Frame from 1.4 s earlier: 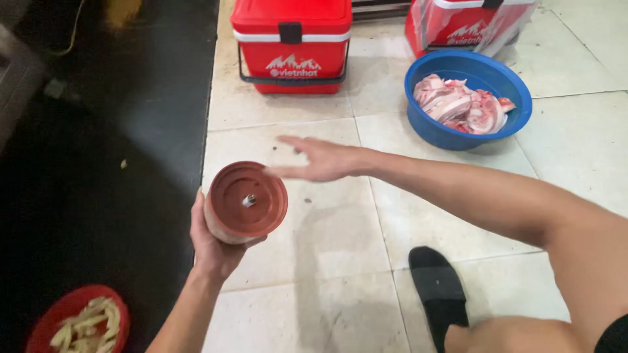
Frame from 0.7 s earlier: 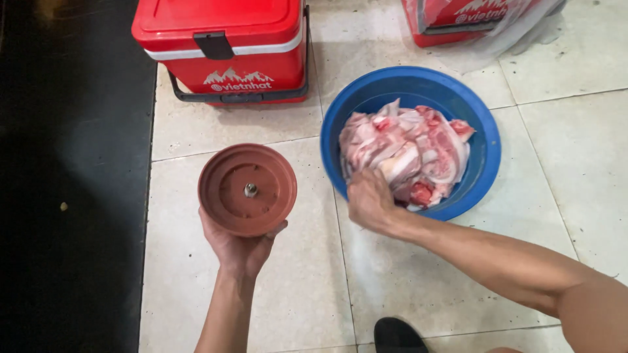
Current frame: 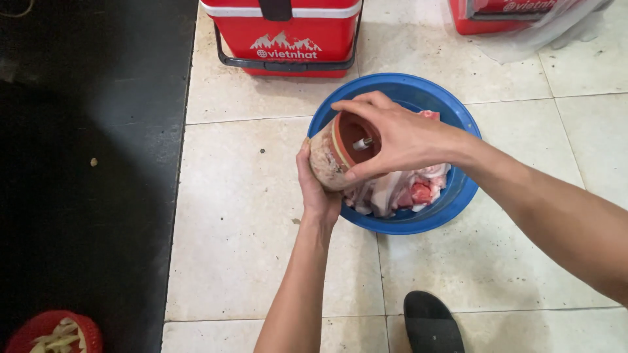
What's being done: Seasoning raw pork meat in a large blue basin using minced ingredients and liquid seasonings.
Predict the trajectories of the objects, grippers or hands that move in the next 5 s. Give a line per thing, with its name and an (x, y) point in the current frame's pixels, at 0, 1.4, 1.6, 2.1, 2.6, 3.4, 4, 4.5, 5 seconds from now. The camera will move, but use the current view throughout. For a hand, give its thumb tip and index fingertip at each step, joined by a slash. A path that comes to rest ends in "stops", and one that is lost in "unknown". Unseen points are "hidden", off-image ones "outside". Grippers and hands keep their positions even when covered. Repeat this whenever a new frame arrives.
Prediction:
clear plastic chopper cup: (334, 157) (366, 151) (371, 152) (366, 152) (370, 150) (364, 146) (368, 144) (363, 139) (376, 136)
round red-brown chopper lid: (357, 140) (509, 159) (511, 162) (522, 157) stops
chopper blade with white shaft: (361, 144) (382, 148) (383, 150) (397, 142) (416, 129) (513, 91) (503, 122) stops
minced seasoning mixture: (326, 160) (366, 146) (370, 149) (364, 148) (368, 148) (362, 144) (368, 143) (358, 139) (367, 138)
left hand: (301, 144)/(331, 129) (332, 142)/(363, 131) (329, 141)/(363, 130) (326, 140)/(358, 128) (328, 139)/(365, 129) (324, 138)/(356, 127) (322, 137)/(355, 127) (344, 123)/(344, 112) (342, 112)/(361, 122)
right hand: (350, 181)/(335, 104) (553, 148)/(525, 149) (542, 138)/(539, 146) (390, 151)/(388, 140) (411, 121)/(410, 119) (511, 84)/(515, 85) (500, 83)/(502, 83) (389, 95)/(362, 104) (406, 120)/(388, 118)

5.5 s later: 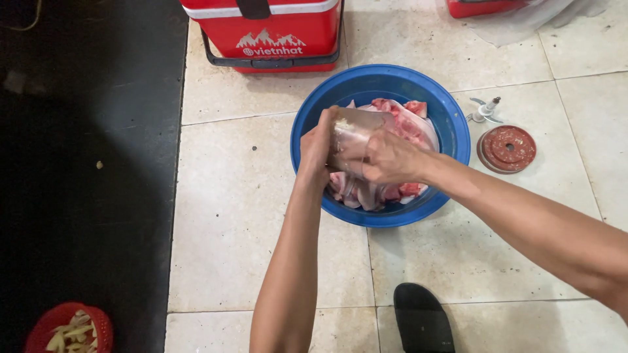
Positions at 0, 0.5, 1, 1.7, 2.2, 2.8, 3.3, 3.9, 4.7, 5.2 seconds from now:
clear plastic chopper cup: (357, 140) (357, 134) (358, 124) (363, 112) (368, 101) (334, 94) (325, 109) (344, 114) (345, 122) (352, 114)
minced seasoning mixture: (345, 140) (342, 134) (348, 128) (356, 118) (361, 122) (358, 156) (368, 174) stops
left hand: (332, 109)/(346, 120) (329, 103)/(345, 112) (330, 95)/(344, 106) (342, 84)/(344, 88) (353, 76)/(340, 62) (306, 76)/(308, 68) (277, 91)/(307, 84) (301, 89)/(324, 85) (306, 103)/(337, 101) (305, 96)/(343, 91)
right hand: (352, 167)/(342, 168) (334, 132)/(328, 124) (352, 129)/(336, 96) (343, 113)/(339, 103) (345, 117)/(342, 118) (362, 146)/(356, 137) (385, 120)/(380, 111) (347, 137)/(331, 126) (330, 119)/(318, 108) (324, 104)/(312, 100)

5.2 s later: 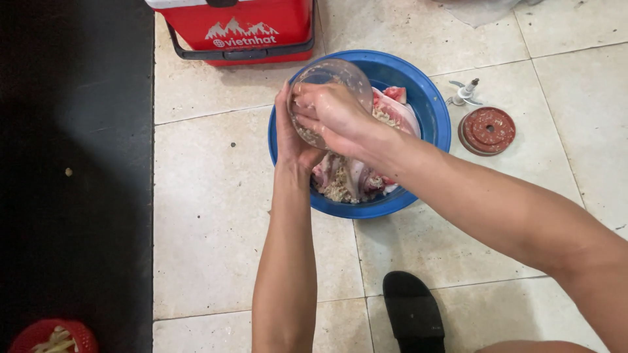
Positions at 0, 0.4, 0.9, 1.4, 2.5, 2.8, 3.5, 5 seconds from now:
clear plastic chopper cup: (329, 102) (320, 101) (325, 108) (324, 103) (325, 97) (318, 93) (328, 91) (319, 93)
left hand: (278, 87)/(318, 79) (271, 78)/(309, 70) (278, 83)/(309, 73) (270, 84)/(300, 71) (274, 82)/(298, 64) (276, 77)/(294, 63) (285, 65)/(296, 57) (267, 88)/(287, 65)
right hand: (299, 94)/(286, 91) (337, 122)/(313, 109) (320, 144)/(311, 139) (331, 118)/(317, 107) (314, 115)/(307, 112) (313, 132)/(312, 127) (327, 111)/(307, 84) (330, 121)/(304, 110)

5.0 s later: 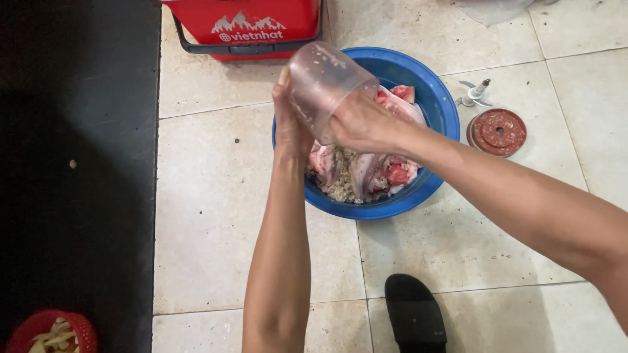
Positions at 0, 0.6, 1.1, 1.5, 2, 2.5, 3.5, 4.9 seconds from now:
clear plastic chopper cup: (330, 88) (296, 85) (310, 89) (304, 73) (263, 88) (208, 148) (137, 294) outside
chopper blade with white shaft: (475, 94) (475, 94) (475, 94) (475, 94) (475, 94) (475, 94) (144, 158) outside
left hand: (279, 81)/(299, 60) (242, 75)/(259, 58) (266, 68)/(293, 59) (272, 67)/(275, 48) (206, 95)/(243, 74) (154, 122)/(207, 136) (85, 307)/(150, 279) outside
right hand: (340, 117)/(314, 106) (378, 134)/(363, 123) (378, 92)/(328, 64) (355, 155)/(329, 113) (368, 81)/(374, 75) (391, 117)/(373, 98) (192, 126)/(184, 116) (62, 312)/(64, 312)

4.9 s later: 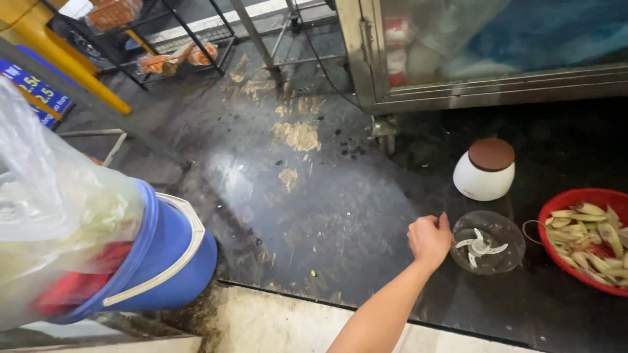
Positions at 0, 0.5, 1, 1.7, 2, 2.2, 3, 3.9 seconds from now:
red plastic colander: (592, 240) (617, 201) (530, 183) (509, 169) (505, 176) (500, 177) (571, 178) outside
sliced lemongrass pieces: (589, 242) (608, 205) (526, 192) (496, 196) (489, 220) stops
left hand: (445, 213)/(441, 227) (461, 213)/(464, 207) (460, 174)/(476, 170) (442, 173)/(449, 167) (430, 173)/(453, 167) (426, 174)/(455, 170) (483, 183)/(477, 173) (487, 209)/(484, 192)
right hand: (605, 238)/(592, 232) outside (585, 212)/(611, 172) (562, 211)/(571, 162) (559, 220)/(566, 175) (558, 220)/(561, 175) (600, 222)/(617, 196) outside

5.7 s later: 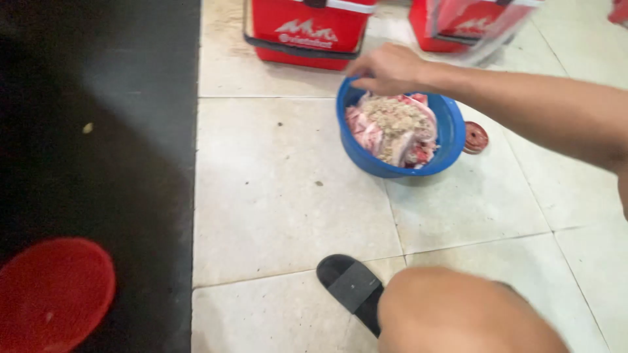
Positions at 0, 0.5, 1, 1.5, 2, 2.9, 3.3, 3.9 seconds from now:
round red-brown chopper lid: (474, 137) (501, 128) (499, 58) outside outside outside outside outside
right hand: (358, 86)/(353, 78) (480, 141)/(532, 125) (477, 90)/(528, 51) outside outside outside outside outside

